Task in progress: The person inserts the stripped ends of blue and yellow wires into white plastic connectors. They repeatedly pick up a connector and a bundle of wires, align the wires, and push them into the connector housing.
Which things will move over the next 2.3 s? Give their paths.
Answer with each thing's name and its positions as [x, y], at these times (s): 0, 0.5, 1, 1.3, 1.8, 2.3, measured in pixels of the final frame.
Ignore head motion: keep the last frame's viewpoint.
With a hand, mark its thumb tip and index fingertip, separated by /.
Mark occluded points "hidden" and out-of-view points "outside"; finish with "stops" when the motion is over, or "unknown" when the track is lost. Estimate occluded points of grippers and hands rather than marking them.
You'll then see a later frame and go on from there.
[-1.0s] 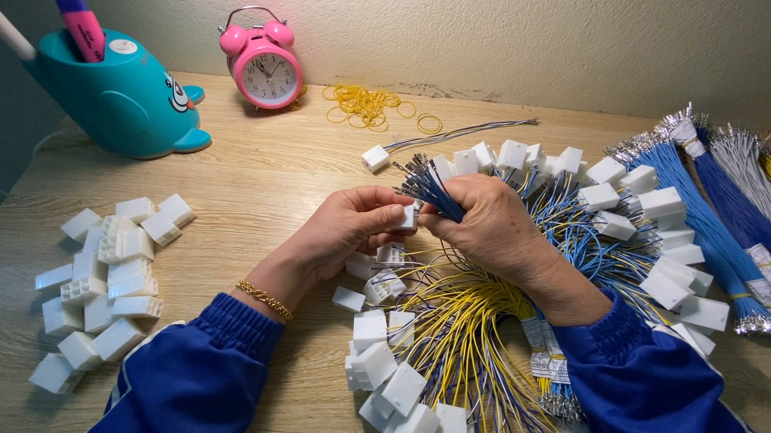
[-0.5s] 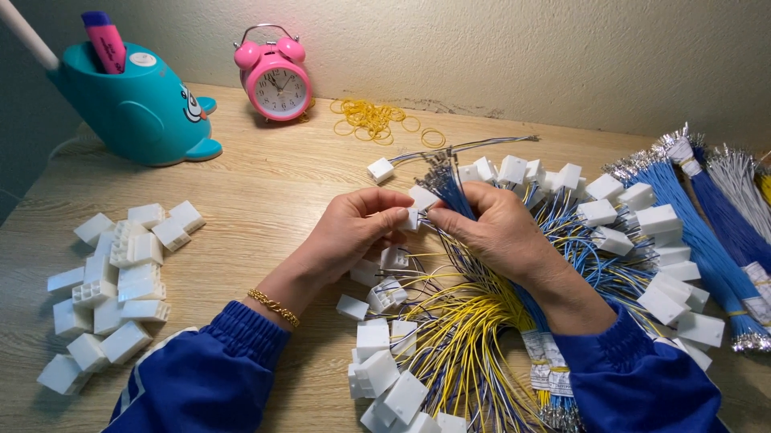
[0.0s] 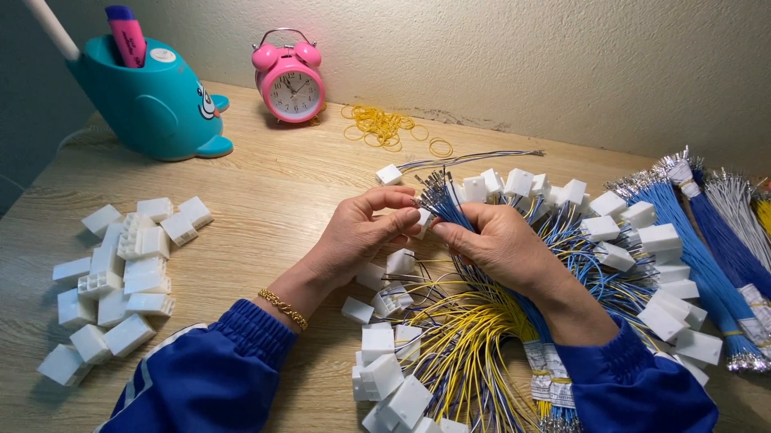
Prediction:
bundle of blue wires: [451, 209] [456, 204] [457, 211] [451, 218] [447, 230] [449, 222]
white plastic connector: [419, 220] [421, 215] [420, 216] [415, 228] [419, 237] hidden
white plastic connector: [400, 262] [400, 262] [400, 262] [400, 262] [407, 263] [413, 249]
left hand: [416, 214]/[418, 204] [413, 213]/[414, 216] [410, 213]/[415, 207] [400, 248]/[400, 223] [405, 277]/[407, 247] [409, 268]/[425, 216]
right hand: [437, 228]/[446, 246] [443, 211]/[453, 243] [436, 236]/[442, 236] [439, 244]/[441, 248] [442, 256]/[437, 254] [444, 251]/[439, 250]

